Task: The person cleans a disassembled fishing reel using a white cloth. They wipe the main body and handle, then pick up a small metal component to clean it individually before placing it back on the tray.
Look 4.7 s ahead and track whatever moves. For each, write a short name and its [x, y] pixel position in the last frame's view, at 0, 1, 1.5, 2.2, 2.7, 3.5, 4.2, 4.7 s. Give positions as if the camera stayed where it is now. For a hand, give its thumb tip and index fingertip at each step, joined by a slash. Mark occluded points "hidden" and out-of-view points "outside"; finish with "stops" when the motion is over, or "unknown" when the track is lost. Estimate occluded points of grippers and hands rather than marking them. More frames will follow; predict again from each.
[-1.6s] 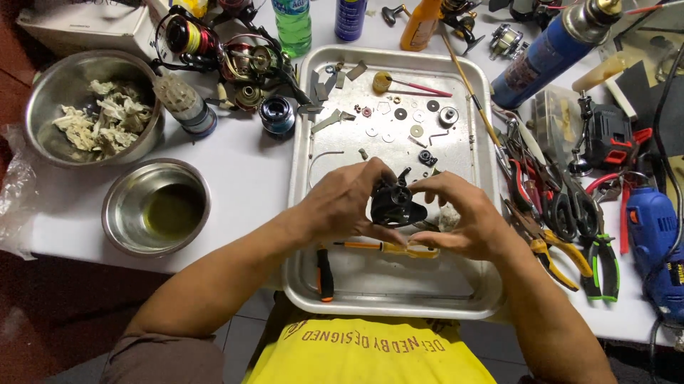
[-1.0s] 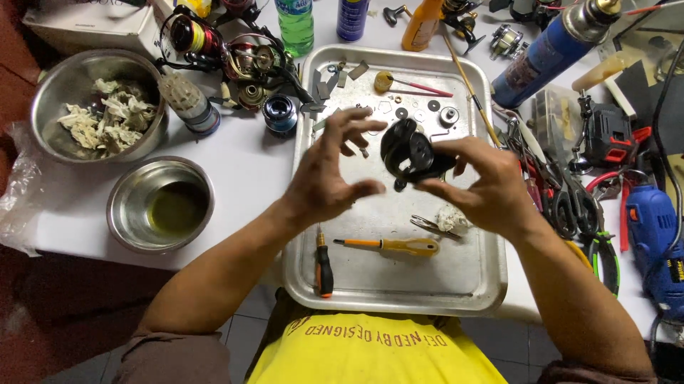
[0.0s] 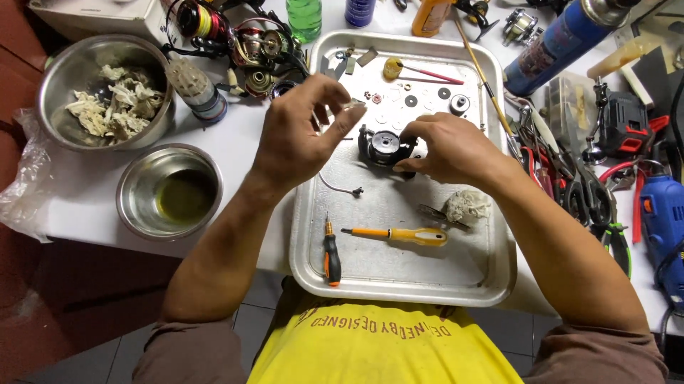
curved metal bail wire: [324, 183] [352, 181] [421, 198] [425, 226] [421, 223] [428, 213] [412, 209] [399, 182]
crumpled white cloth: [467, 207] [469, 214] [477, 200] [454, 196] [455, 197] [467, 178] [457, 178] [476, 161]
left hand: [363, 111]/[347, 108] [352, 197]/[349, 194] [422, 205]/[432, 203] [418, 194]/[427, 168] [423, 192]/[443, 155] [429, 199]/[437, 189] [426, 187]/[430, 184] [408, 160]/[413, 157]
right hand: [397, 171]/[403, 143] [468, 219]/[462, 205] [462, 197]/[454, 173] [444, 195]/[443, 179] [448, 194]/[443, 183] [465, 179]/[466, 168] [454, 181]/[458, 168] [481, 163]/[484, 149]

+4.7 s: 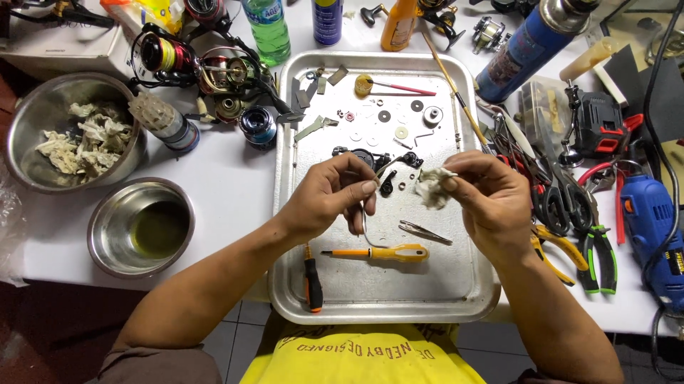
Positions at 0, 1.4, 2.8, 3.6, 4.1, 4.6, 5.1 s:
curved metal bail wire: [363, 208] [400, 202] [395, 196] [389, 226] [394, 218] [397, 221] [387, 205]
crumpled white cloth: [433, 187] [422, 207] [426, 184] [421, 207] [418, 224] [428, 236] [414, 213]
left hand: [371, 185]/[378, 181] [373, 190]/[381, 202] [375, 183]/[377, 196] [384, 227]/[379, 226] [382, 220]/[381, 227] [391, 222]/[399, 220] [378, 209]/[381, 215]
right hand: [445, 183]/[448, 168] [418, 195]/[423, 202] [434, 178]/[432, 161] [392, 221]/[389, 224] [414, 221]/[415, 221] [410, 222]/[408, 222] [422, 222]/[412, 197]

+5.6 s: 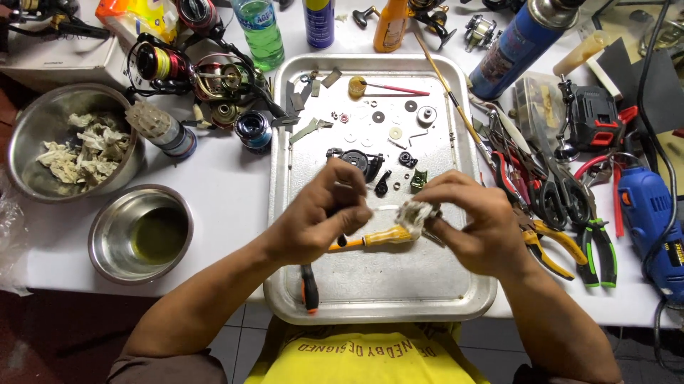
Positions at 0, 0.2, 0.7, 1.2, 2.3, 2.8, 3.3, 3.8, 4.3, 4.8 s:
curved metal bail wire: [383, 209] [384, 191] [384, 200] [385, 209] [390, 219] [390, 209] [385, 216] [390, 207] [386, 215] [404, 222]
crumpled white cloth: [415, 217] [422, 206] [405, 216] [402, 223] [407, 206] [418, 200] [396, 209] [402, 191] [400, 199] [404, 190]
left hand: [364, 213]/[367, 193] [360, 196]/[361, 180] [369, 196]/[375, 210] [373, 202]/[377, 212] [386, 229]/[394, 227] [384, 217]/[390, 225] [386, 218]/[390, 229] [381, 214]/[386, 226] [378, 200]/[384, 217] [397, 241]/[407, 235]
right hand: [421, 218]/[412, 204] [429, 209]/[421, 194] [413, 220]/[404, 205] [410, 225]/[401, 210] [414, 205]/[408, 197] [428, 194]/[416, 194] [401, 214]/[392, 209] [417, 185]/[406, 186] [408, 194]/[399, 193] [411, 191]/[414, 180]

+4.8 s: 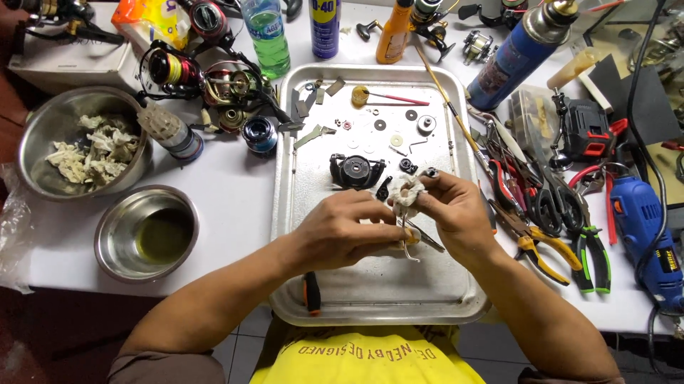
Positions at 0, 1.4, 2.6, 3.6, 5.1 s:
curved metal bail wire: [404, 224] [394, 213] [401, 216] [412, 212] [404, 212]
crumpled white cloth: [404, 193] [424, 195] [410, 192] [430, 183] [408, 205]
left hand: [398, 241]/[407, 235] [374, 216]/[385, 234] [392, 235]/[400, 232] [388, 234]/[393, 239] [382, 215]/[391, 219]
right hand: [410, 195]/[413, 184] [431, 201]/[431, 184] [408, 196]/[409, 186] [435, 183]/[439, 172] [407, 202]/[407, 198]

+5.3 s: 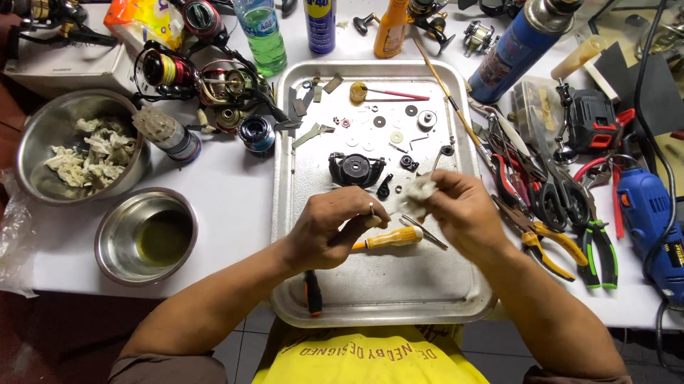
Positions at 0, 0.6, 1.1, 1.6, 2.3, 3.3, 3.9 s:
curved metal bail wire: [401, 209] [397, 216] [375, 224] [354, 260] [356, 251] [393, 223] [395, 217]
crumpled white cloth: [418, 194] [430, 186] [423, 200] [396, 235] [390, 234] [404, 235] [408, 226]
left hand: [378, 217]/[388, 222] [392, 224]/[405, 212] [358, 206]/[363, 236] [383, 225]/[339, 248] [381, 222]/[343, 245] [385, 226]/[389, 237] [385, 230]/[387, 242]
right hand: [419, 191]/[419, 186] [434, 180]/[437, 174] [434, 204]/[424, 193] [405, 245]/[394, 229] [408, 237]/[393, 223] [416, 220]/[410, 221] [415, 218]/[413, 207]

